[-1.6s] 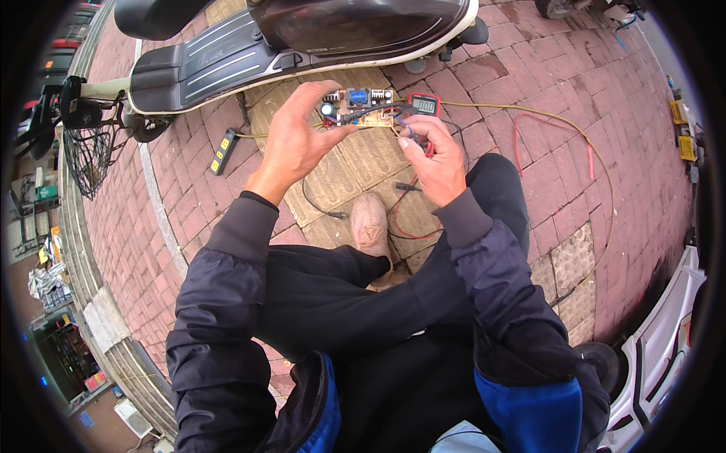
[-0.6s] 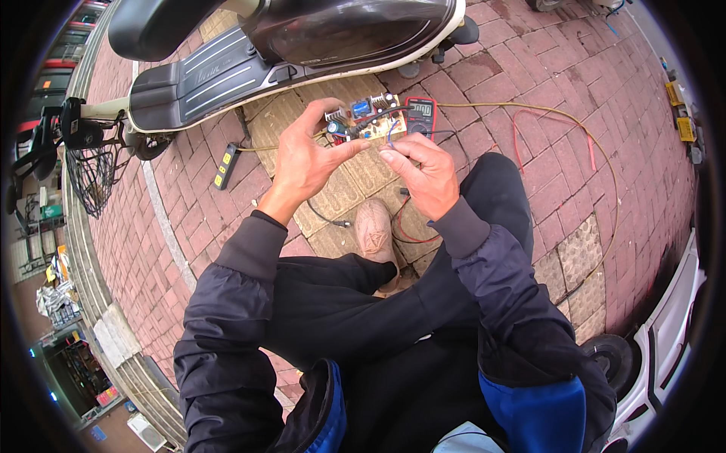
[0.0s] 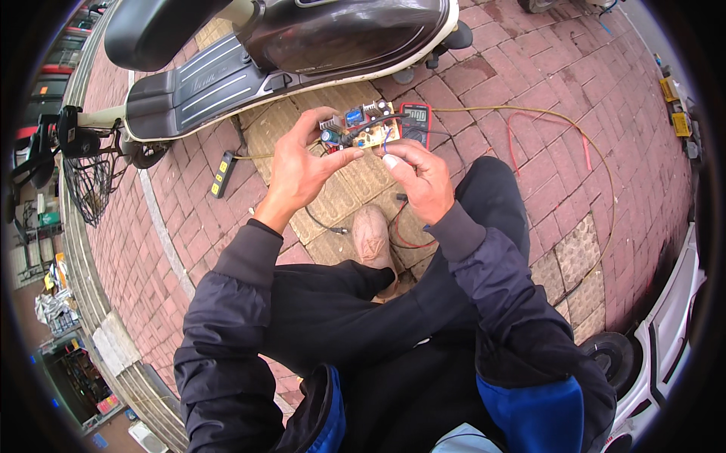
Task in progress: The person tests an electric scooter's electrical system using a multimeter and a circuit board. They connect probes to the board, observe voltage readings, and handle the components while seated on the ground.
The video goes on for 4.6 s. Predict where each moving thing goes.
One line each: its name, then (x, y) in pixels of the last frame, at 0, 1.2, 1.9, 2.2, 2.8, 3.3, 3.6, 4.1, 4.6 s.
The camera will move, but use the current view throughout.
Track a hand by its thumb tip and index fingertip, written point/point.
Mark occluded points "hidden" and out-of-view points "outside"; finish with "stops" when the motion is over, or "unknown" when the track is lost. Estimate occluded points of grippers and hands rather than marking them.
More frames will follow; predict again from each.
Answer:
circuit board with attached cables: (360, 128) (363, 134) (363, 137) (363, 141) (369, 148) (367, 168) (374, 194) (387, 184) (266, 120)
left hand: (360, 155)/(337, 116) (359, 160)/(341, 117) (358, 161)/(341, 121) (358, 164)/(344, 123) (362, 172)/(348, 130) (359, 194)/(356, 150) (365, 220)/(368, 177) (379, 217)/(387, 164) (292, 168)/(288, 96)
right hand: (391, 163)/(382, 151) (406, 157)/(402, 128) (420, 139)/(420, 131) (419, 141)/(409, 120) (402, 171)/(397, 131) (394, 189)/(388, 144) (420, 156)/(393, 130) (425, 128)/(385, 145) (459, 111)/(438, 108)

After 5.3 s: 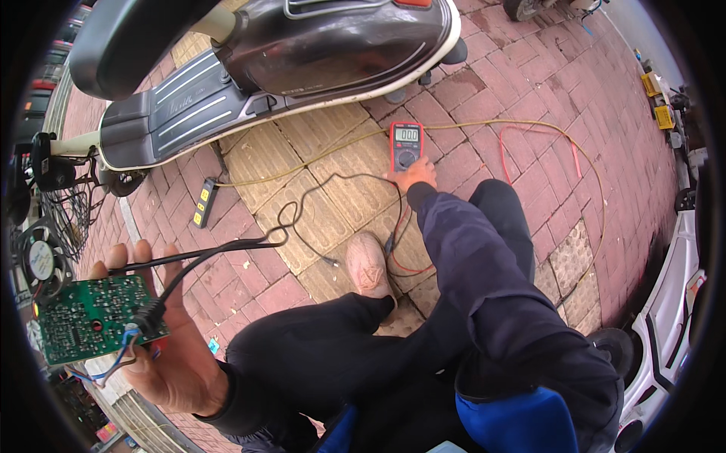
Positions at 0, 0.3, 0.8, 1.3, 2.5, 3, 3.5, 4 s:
circuit board with attached cables: (100, 316) (137, 221) (207, 265) hidden hidden hidden hidden hidden
red multimeter with test leads: (406, 149) (413, 152) (591, 145) hidden hidden hidden hidden hidden
left hand: (116, 344)/(96, 261) (161, 251)/(145, 183) (241, 280)/(216, 235) unknown
right hand: (387, 176)/(423, 161) (399, 173)/(427, 166) (563, 188)/(554, 183) unknown

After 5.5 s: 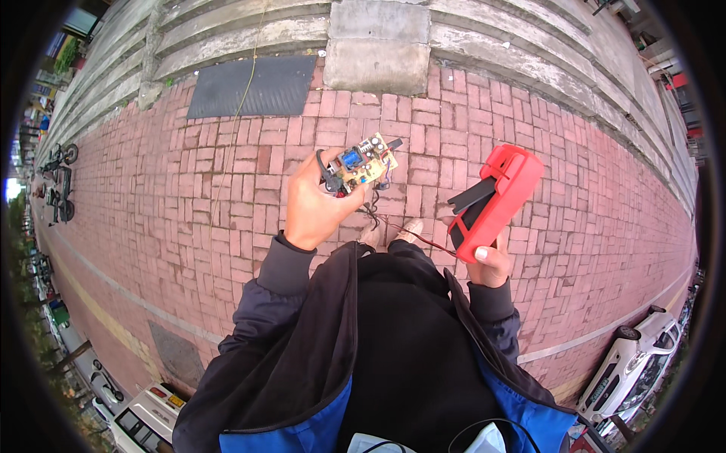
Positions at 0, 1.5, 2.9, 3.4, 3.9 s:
circuit board with attached cables: (360, 165) (377, 166) stops
left hand: (357, 185)/(347, 154) (374, 185)/(363, 155) (370, 184)/(362, 153) (372, 188)/(360, 158) (375, 188)/(361, 159)
right hand: (481, 253)/(473, 201) (497, 246)/(484, 204) stops

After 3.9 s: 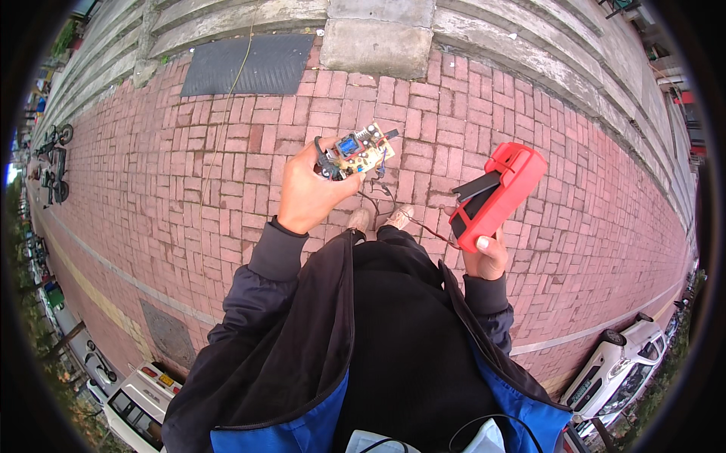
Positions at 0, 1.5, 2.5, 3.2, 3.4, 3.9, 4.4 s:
circuit board with attached cables: (356, 153) (356, 155) (360, 157) (364, 164) (366, 166) (369, 165) (374, 156)
left hand: (357, 176)/(345, 144) (353, 175)/(342, 143) (359, 177)/(350, 147) (362, 183)/(355, 149) (362, 186)/(355, 152) (364, 186)/(358, 149) (360, 172)/(367, 135)

